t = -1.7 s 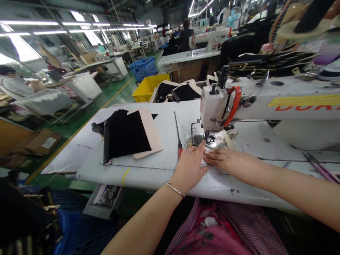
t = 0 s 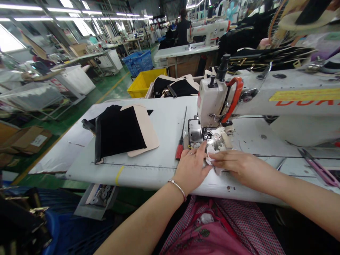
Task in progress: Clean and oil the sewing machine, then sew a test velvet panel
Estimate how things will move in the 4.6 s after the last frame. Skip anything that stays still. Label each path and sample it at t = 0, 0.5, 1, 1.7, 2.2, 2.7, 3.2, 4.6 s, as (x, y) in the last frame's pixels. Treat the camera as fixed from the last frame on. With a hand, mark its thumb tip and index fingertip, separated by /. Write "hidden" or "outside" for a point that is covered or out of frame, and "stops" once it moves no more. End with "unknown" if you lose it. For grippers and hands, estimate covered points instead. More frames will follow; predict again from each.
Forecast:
white tissue: (214, 157) (232, 157) (231, 156) (176, 211) hidden hidden hidden hidden
round metal needle plate: (213, 161) (213, 161) (214, 161) (214, 162) (210, 160) (212, 165) hidden (204, 195)
left hand: (213, 167)/(208, 142) (212, 167)/(209, 144) (212, 167)/(209, 143) (173, 210)/(168, 218) (156, 202)/(158, 194) (198, 180)/(204, 178) (203, 178)/(206, 173) (195, 196)/(195, 199)
right hand: (225, 167)/(210, 166) (234, 157)/(225, 156) (234, 159)/(229, 157) (186, 220)/(183, 217) (214, 166)/(213, 159) (214, 169)/(211, 162) (217, 158)/(216, 161) (224, 186)/(220, 185)

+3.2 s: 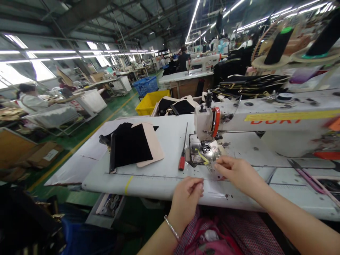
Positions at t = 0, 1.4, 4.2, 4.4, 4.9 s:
round metal needle plate: hidden (202, 196) (207, 150) stops
left hand: (203, 185)/(206, 181) (196, 200)/(196, 203) (205, 160)/(207, 161) (205, 157)/(204, 159) (205, 157)/(206, 154)
right hand: (215, 167)/(214, 171) (219, 189)/(216, 189) (222, 162)/(220, 154) (211, 153)/(211, 149) (209, 153)/(214, 150)

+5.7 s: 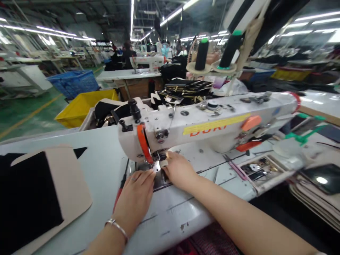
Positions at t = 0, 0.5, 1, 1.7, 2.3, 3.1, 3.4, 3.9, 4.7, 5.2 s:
left hand: (152, 184)/(158, 175) (152, 181)/(157, 173) (155, 181)/(158, 176) (156, 187)/(159, 182) (157, 187)/(158, 184) (155, 184)/(158, 173) (157, 185)/(159, 179) (157, 184)/(159, 177) (154, 181)/(157, 172) (153, 180)/(157, 174)
right hand: (162, 165)/(164, 166) (246, 141)/(251, 138) (219, 157)/(221, 152) (164, 170)/(164, 167) (162, 170)/(163, 168) (164, 169)/(165, 168) (163, 171)/(164, 169) (163, 169)/(162, 166) (163, 169)/(161, 167) (163, 173)/(161, 171)

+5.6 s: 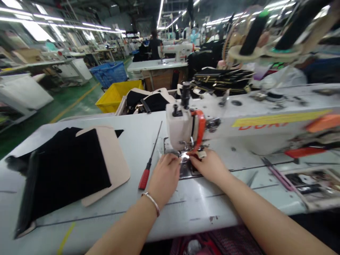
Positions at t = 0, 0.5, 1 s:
red-handled screwdriver: (149, 162) (152, 152) (155, 221)
left hand: (179, 166)/(183, 161) (152, 163)/(152, 155) (151, 208)/(149, 175)
right hand: (192, 156)/(187, 156) (195, 204)/(186, 204) (172, 254)/outside

